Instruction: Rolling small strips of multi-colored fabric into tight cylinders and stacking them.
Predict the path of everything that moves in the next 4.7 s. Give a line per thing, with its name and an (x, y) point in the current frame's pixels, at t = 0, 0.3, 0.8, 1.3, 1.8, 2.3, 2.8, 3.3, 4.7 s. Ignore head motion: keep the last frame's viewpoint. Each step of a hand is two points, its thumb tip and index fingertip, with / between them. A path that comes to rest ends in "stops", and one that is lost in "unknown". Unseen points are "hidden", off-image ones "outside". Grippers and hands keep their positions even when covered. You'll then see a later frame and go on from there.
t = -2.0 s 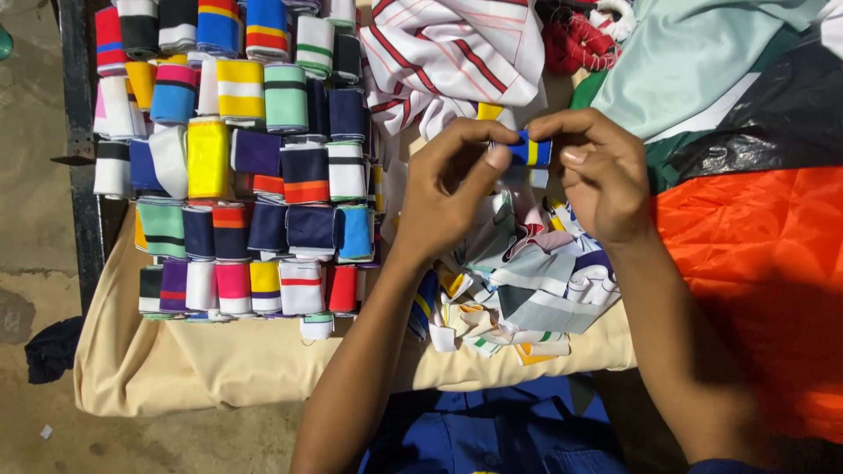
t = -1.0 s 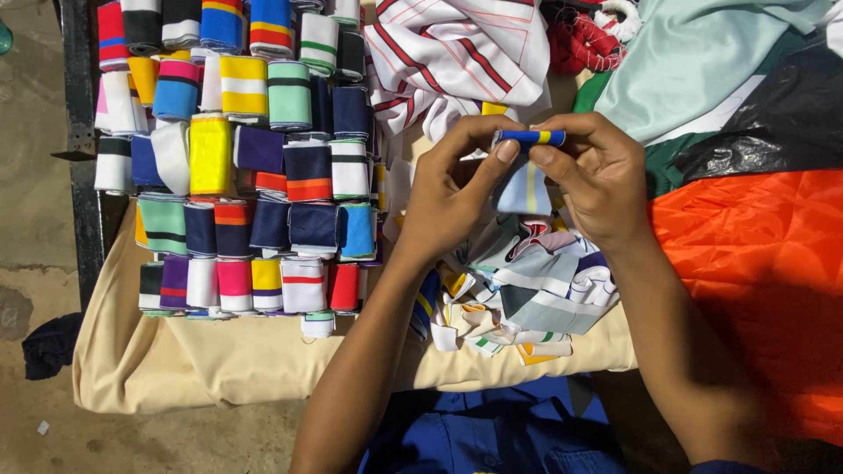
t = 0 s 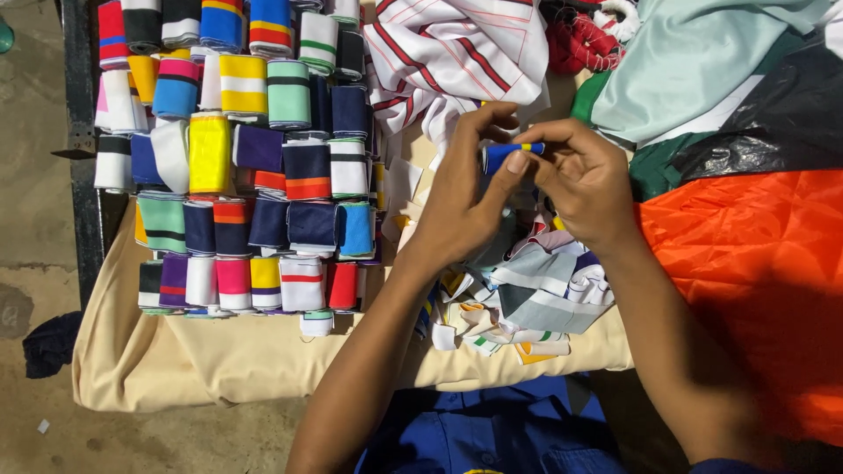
blue fabric strip with yellow stripe: (511, 155) (526, 140) (528, 137) (522, 146) (524, 140) (524, 138) (535, 141) (528, 138) (525, 142)
left hand: (520, 153)/(509, 104) (517, 148)/(516, 129) (509, 140)/(509, 115) (511, 149)/(507, 114) (514, 143)/(512, 124) (508, 143)/(512, 127) (508, 145)/(513, 115) (518, 146)/(507, 109) (516, 146)/(513, 125)
right hand: (521, 157)/(523, 133) (530, 149)/(532, 124) (537, 145)/(538, 125) (556, 159)/(541, 119) (537, 151)/(536, 126) (538, 148)/(536, 130) (545, 149)/(547, 127) (542, 147)/(536, 126) (546, 143)/(539, 122)

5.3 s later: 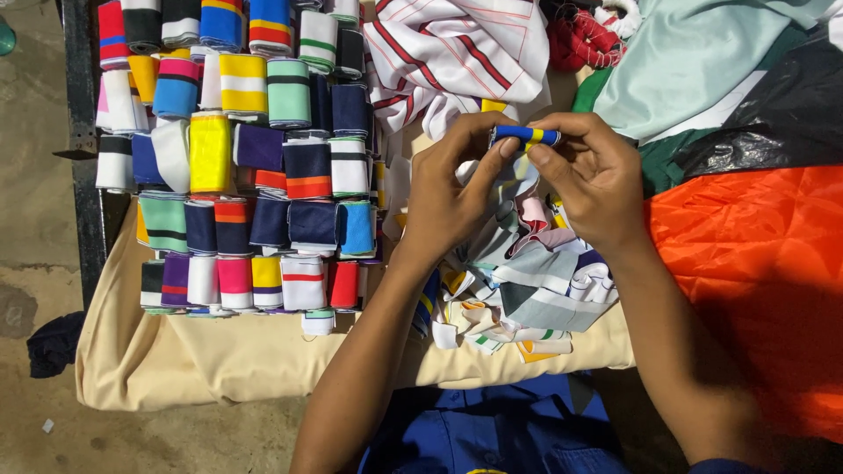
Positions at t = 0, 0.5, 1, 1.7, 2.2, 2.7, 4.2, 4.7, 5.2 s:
left hand: (511, 142)/(511, 120) (512, 142)/(508, 104) (519, 143)/(516, 124) (528, 150)/(515, 108) (518, 141)/(515, 119) stops

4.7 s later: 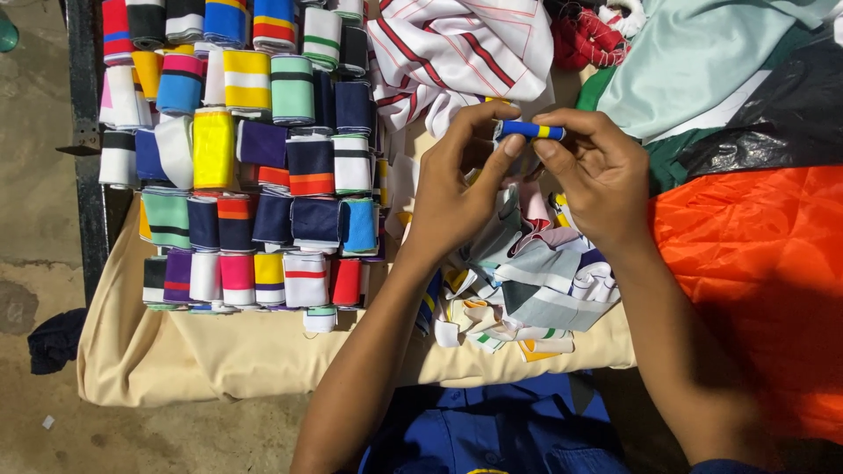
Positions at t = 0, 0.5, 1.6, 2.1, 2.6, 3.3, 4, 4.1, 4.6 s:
blue fabric strip with yellow stripe: (531, 130) (526, 140) (517, 136) (521, 139) (517, 161) (353, 291) (348, 289) stops
pile of multi-colored fabric scraps: (536, 270) (536, 270) (536, 270) (536, 270) (536, 270) (536, 270) (536, 270) (536, 270) (529, 287)
left hand: (517, 139)/(514, 107) (519, 143)/(514, 106) (507, 138)/(508, 125) (511, 143)/(512, 126) (500, 183)/(497, 166) (325, 352)/(327, 339) (344, 332)/(331, 306) (348, 332)/(338, 306) (511, 252)/(510, 219)
right hand: (545, 140)/(544, 116) (549, 146)/(548, 115) (532, 159)/(552, 116) (568, 139)/(559, 110) (531, 169)/(531, 144) (358, 284)/(353, 286) (339, 285)/(328, 283) (345, 294)/(334, 292) (529, 258)/(529, 252)

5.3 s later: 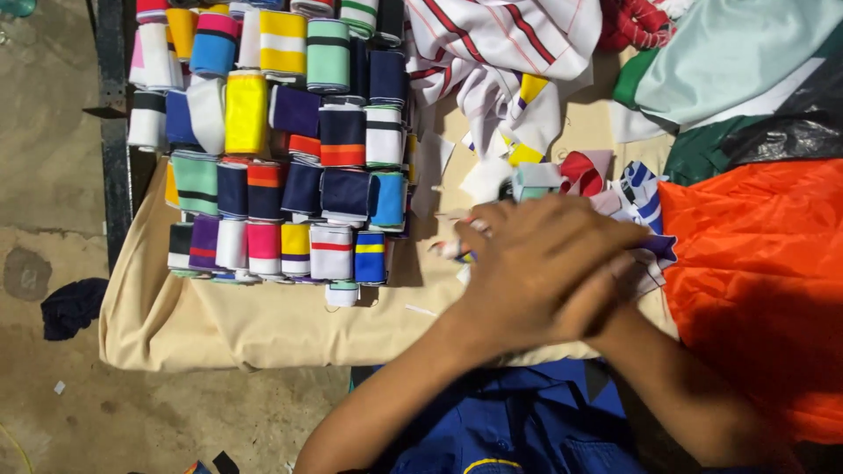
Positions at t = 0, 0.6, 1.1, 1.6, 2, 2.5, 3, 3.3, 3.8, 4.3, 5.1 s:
peach fabric strip with orange and green stripes: (464, 240) (574, 170) (582, 137) (602, 143) (602, 144) (592, 142) (518, 136) (535, 131) (584, 104) (601, 153) (564, 141)
pile of multi-colored fabric scraps: (580, 224) (597, 254) stops
left hand: (625, 258)/(647, 235) (551, 195)/(546, 161) (538, 110)/(541, 120) (520, 115)/(517, 115) (568, 169)/(570, 109) (569, 152)/(569, 137) (482, 102)/(486, 110) (510, 152)/(481, 87) (503, 137)/(498, 86) (561, 172)/(572, 92) (546, 146)/(545, 126)
right hand: (474, 266)/(462, 235) (549, 206)/(562, 165) (577, 160)/(577, 131) (637, 146)/(634, 117) (633, 177)/(590, 122) (592, 155)/(579, 132) (538, 181)/(552, 165) (576, 150)/(568, 144) (652, 101)/(668, 51) (603, 136)/(592, 128) (580, 132)/(581, 126)

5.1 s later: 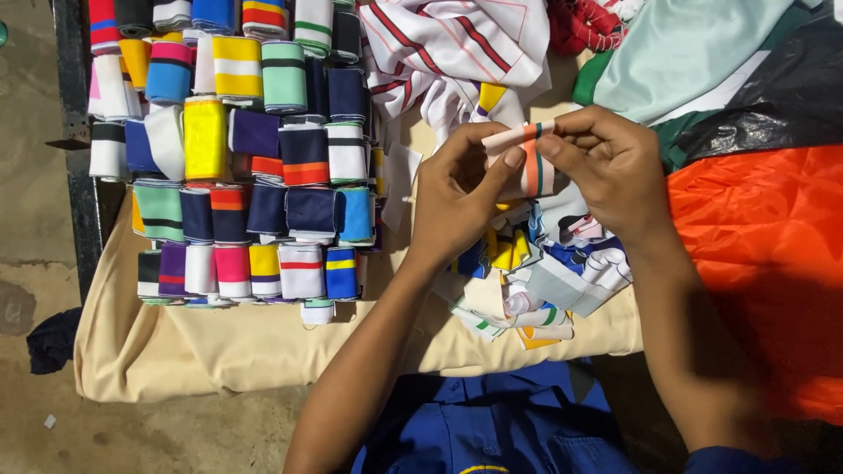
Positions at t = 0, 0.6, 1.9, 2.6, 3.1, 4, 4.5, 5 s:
left hand: (511, 155)/(509, 135) (477, 143)/(506, 127) (505, 149)/(513, 128) (492, 148)/(517, 134) (510, 153)/(514, 131) (505, 151)/(510, 125) (497, 151)/(511, 127) (493, 149)/(507, 124)
right hand: (544, 139)/(545, 133) (558, 136)/(546, 131) (541, 146)/(540, 129) (551, 141)/(546, 137) (547, 144)/(538, 138) (537, 139)/(531, 120) (546, 143)/(544, 124) (547, 142)/(536, 136)

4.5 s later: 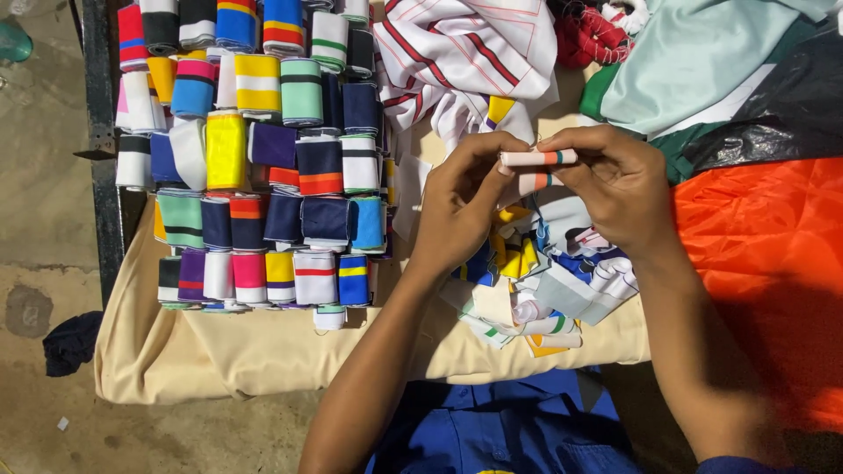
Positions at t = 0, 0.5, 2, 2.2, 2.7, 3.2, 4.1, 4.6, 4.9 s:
peach fabric strip with orange and green stripes: (537, 161) (530, 165) (527, 150) (528, 152) (530, 159) (528, 167) (526, 154) (529, 160) (519, 165)
left hand: (506, 165)/(520, 142) (502, 163)/(516, 140) (516, 166)/(517, 146) (510, 162)/(514, 146) (508, 162)/(518, 140) (521, 162)/(521, 141) (512, 164)/(517, 143) (509, 165)/(521, 136) (494, 151)/(516, 119)
right hand: (554, 157)/(552, 139) (555, 156)/(544, 150) (540, 156)/(535, 143) (531, 163)/(530, 149) (551, 159)/(549, 139) (565, 167)/(541, 149) (537, 170)/(538, 145) (545, 164)/(545, 143) (556, 178)/(538, 146)

